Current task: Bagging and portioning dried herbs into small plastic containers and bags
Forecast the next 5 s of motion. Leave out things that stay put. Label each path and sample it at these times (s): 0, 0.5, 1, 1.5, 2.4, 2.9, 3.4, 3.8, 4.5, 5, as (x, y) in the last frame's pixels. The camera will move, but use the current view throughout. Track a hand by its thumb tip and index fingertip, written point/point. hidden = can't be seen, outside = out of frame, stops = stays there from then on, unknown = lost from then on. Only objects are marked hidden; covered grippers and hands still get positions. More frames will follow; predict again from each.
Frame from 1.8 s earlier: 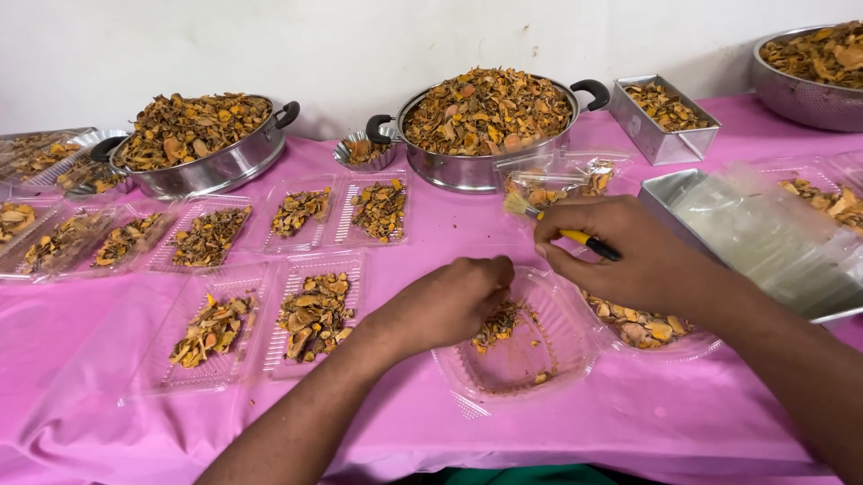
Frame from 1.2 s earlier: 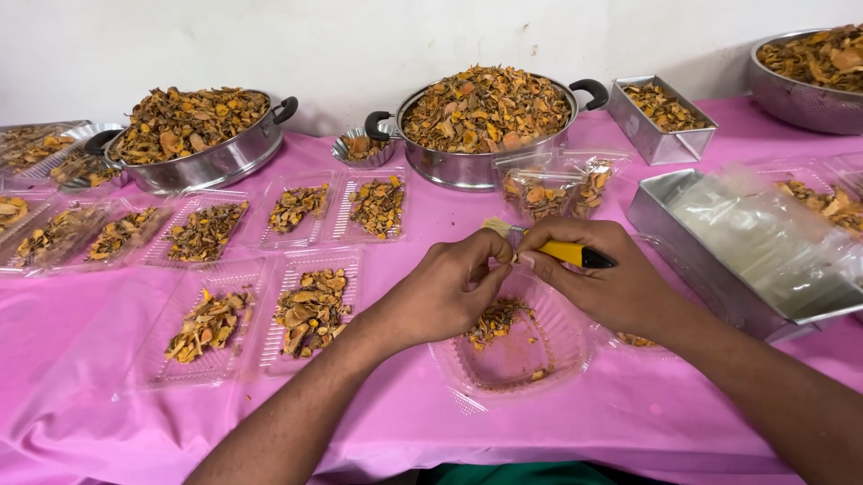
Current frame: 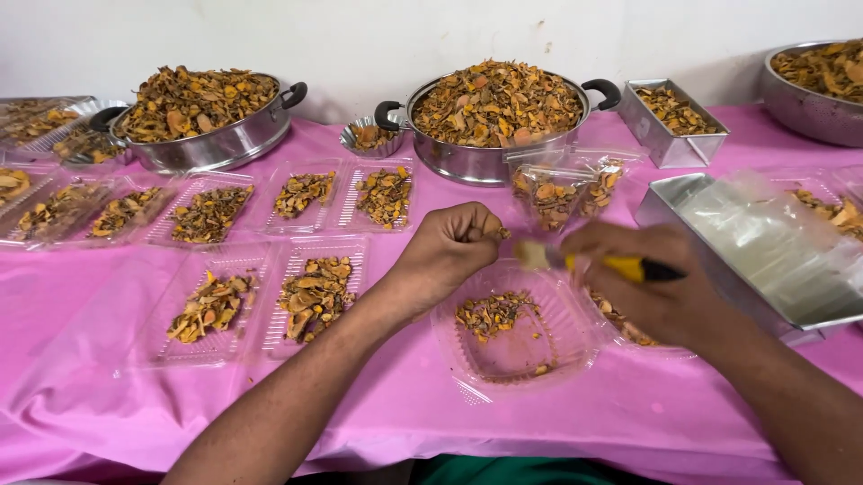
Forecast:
yellow-handled paintbrush: (600, 263) (562, 240) (560, 241) (555, 242) (612, 298) (550, 242) (677, 227) (537, 235) (534, 276) (541, 280)
small dried herb piece: (504, 233) (524, 249) (526, 244) (516, 242) (513, 238) (525, 260) hidden hidden hidden hidden
left hand: (489, 252)/(491, 251) (511, 254)/(518, 262) (524, 242)/(531, 249) (515, 251)/(513, 250) (500, 255)/(495, 252) (509, 276)/(508, 271) (486, 277)/(492, 277) (492, 322)/(499, 308) (477, 267)/(479, 271) (469, 264)/(473, 272)
right hand: (577, 259)/(558, 259) (530, 255)/(524, 241) (531, 254)/(526, 250) (540, 247)/(517, 232) (596, 289)/(574, 271) (524, 271)/(524, 259) (650, 262)/(646, 251) (533, 247)/(511, 239) (503, 283)/(503, 286) (516, 279)/(504, 284)

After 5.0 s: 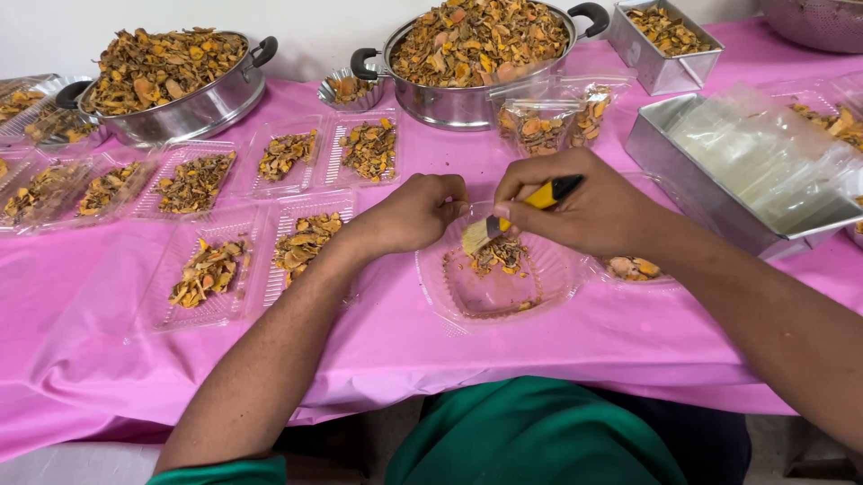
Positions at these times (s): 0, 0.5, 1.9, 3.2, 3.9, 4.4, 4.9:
yellow-handled paintbrush: (522, 210) (577, 149) (556, 192) (488, 151) (499, 155) (500, 175) (503, 177)
left hand: (457, 208)/(461, 216) (484, 219)/(470, 230) (481, 246)/(463, 240) (485, 258)/(473, 238) (477, 264)/(465, 241) (468, 250)/(473, 228) (471, 245)/(473, 233)
right hand: (497, 212)/(485, 218) (539, 146)/(539, 154) (534, 192)/(547, 202) (539, 188)/(530, 199) (493, 211)/(487, 211) (495, 216)/(484, 206) (498, 216)/(487, 211)

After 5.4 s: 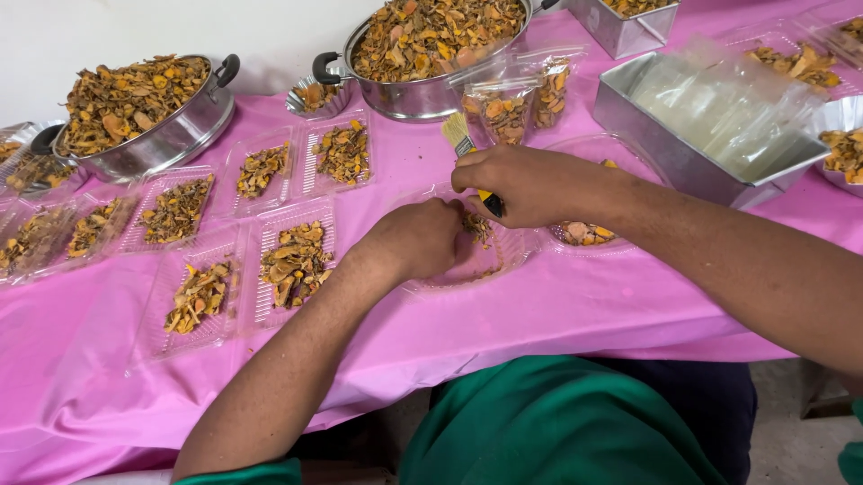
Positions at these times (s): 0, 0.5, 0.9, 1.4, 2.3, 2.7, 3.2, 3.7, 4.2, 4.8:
yellow-handled paintbrush: (473, 164) (474, 165) (477, 157) (571, 164) (556, 234) (557, 230) (546, 240) (523, 257) (573, 213) (583, 157)
small dried herb piece: hidden hidden hidden (458, 191) (463, 194) (460, 185) (456, 177) (454, 170) (468, 197) (464, 187)
left hand: (456, 240)/(450, 229) (451, 242)/(446, 244) (450, 221)/(448, 223) (456, 203)/(437, 216) (465, 199)/(447, 216) (462, 191)/(445, 208) (461, 180)/(441, 203) (453, 177)/(440, 201) (470, 209)/(454, 220) (471, 199)/(449, 212)
right hand: (474, 204)/(466, 201) (474, 192)/(463, 197) (452, 164)/(434, 142) (573, 143)/(545, 145) (553, 207)/(526, 207) (549, 215)/(531, 207) (540, 241)/(524, 220) (520, 262)/(503, 242) (558, 197)/(539, 191) (571, 108)/(551, 151)

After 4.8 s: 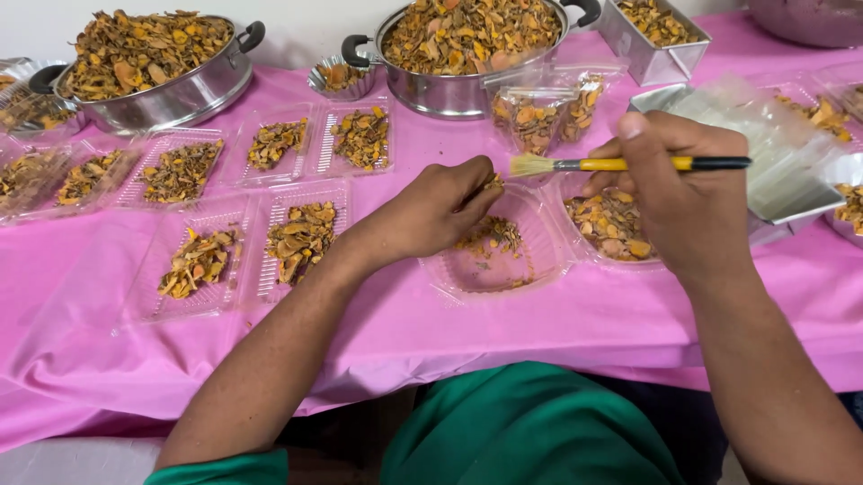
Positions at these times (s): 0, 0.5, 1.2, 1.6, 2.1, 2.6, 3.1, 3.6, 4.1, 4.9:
yellow-handled paintbrush: (627, 164) (606, 216) (565, 268) (567, 281) (561, 294) (580, 269) (520, 219) (491, 196) (520, 203) (652, 217)
small dried herb piece: (495, 181) (497, 171) (496, 162) (515, 176) hidden hidden hidden hidden hidden hidden
left hand: (501, 193)/(476, 203) (502, 181)/(477, 198) (501, 174)/(479, 195) (522, 180)/(496, 199) (624, 180)/(589, 189) (551, 144)/(545, 159) (478, 161)/(463, 185) (470, 168)/(452, 186) (459, 180)/(459, 193) (511, 245)/(513, 233)
right hand: (625, 114)/(593, 155) (612, 195)/(593, 214) (568, 257)/(552, 246) (562, 278)/(548, 266) (558, 290)/(546, 269) (580, 261)/(580, 244) (506, 215)/(511, 225) (480, 198)/(479, 203) (513, 211)/(498, 208) (643, 224)/(648, 205)

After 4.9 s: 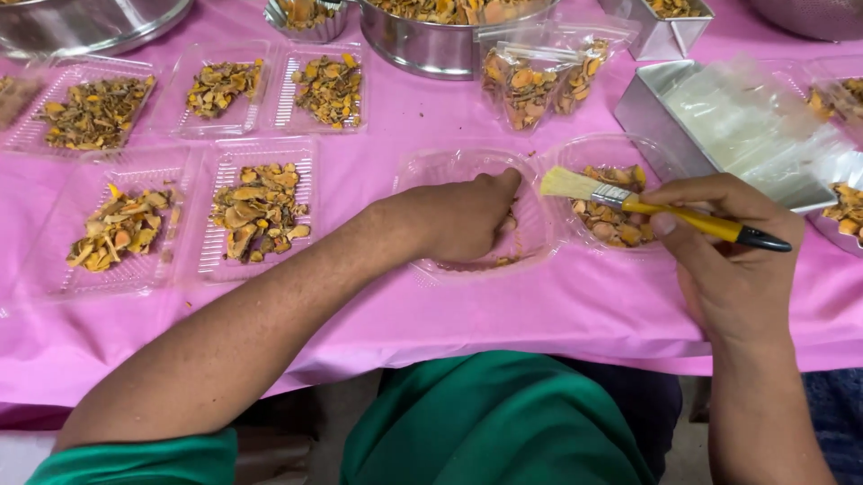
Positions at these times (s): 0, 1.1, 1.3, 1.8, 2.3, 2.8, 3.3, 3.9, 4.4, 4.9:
yellow-handled paintbrush: (661, 210) (636, 155) (566, 125) (533, 85) (544, 93) (542, 97) (541, 116) (550, 117) (554, 119) (560, 116)
small dried herb piece: hidden (505, 120) (501, 119) (483, 110) (464, 94) (483, 124) (509, 146) (499, 148) (503, 152) (501, 142)
left hand: (501, 231)/(502, 216) (525, 131)/(511, 153) (498, 106)/(491, 131) (484, 92)/(503, 110) (481, 111)/(484, 129) (508, 132)/(533, 144) (510, 135)/(506, 163) (498, 138)/(493, 172) (502, 146)/(494, 184) (500, 138)/(509, 163)
right hand: (650, 217)/(658, 197) (622, 161)/(604, 155) (536, 126)/(515, 123) (484, 120)/(477, 118) (482, 150)/(475, 83) (486, 151)/(480, 127) (487, 154)/(487, 143) (492, 152)/(483, 141) (492, 159)/(502, 140) (493, 150)/(498, 143)

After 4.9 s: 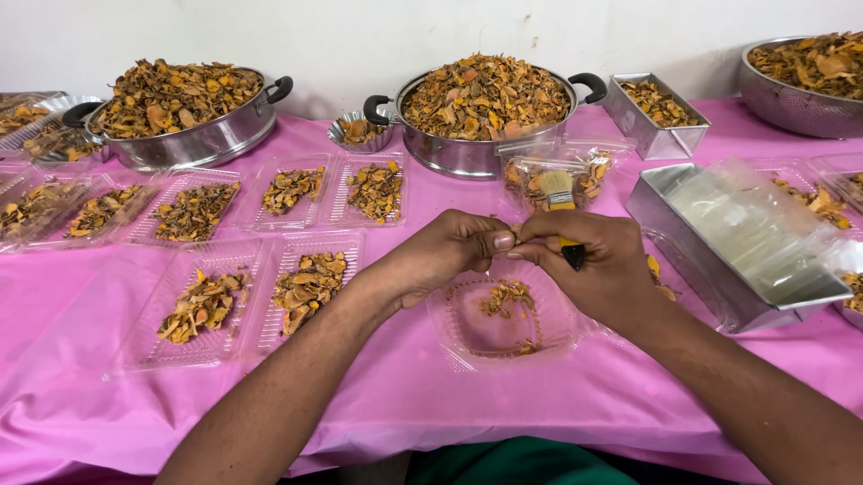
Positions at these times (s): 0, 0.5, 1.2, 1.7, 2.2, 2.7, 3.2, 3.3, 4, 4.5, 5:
yellow-handled paintbrush: (564, 220) (560, 217) (615, 203) (619, 203) (615, 226) (617, 224) (594, 232) (607, 212) (648, 196) (741, 156) (627, 218)
small dried herb piece: (516, 238) (513, 241) (498, 232) (505, 246) (502, 241) (500, 235) (492, 204) (493, 204) (509, 183) hidden hidden
left hand: (516, 235)/(525, 254) (510, 245)/(500, 263) (506, 240)/(474, 260) (508, 258)/(487, 271) (509, 256)/(524, 262) (514, 250)/(501, 269) (496, 202)/(489, 231) (497, 200)/(490, 230) (513, 187)/(492, 220) (685, 280)/(628, 284) (475, 252)/(469, 263)
right hand: (509, 246)/(513, 241) (530, 234)/(514, 232) (609, 189)/(594, 196) (616, 187)/(597, 195) (610, 206)/(589, 215) (623, 199)/(595, 208) (590, 207)/(565, 216) (610, 192)/(580, 202) (650, 168)/(636, 184) (740, 114)/(722, 136) (601, 200)/(598, 218)

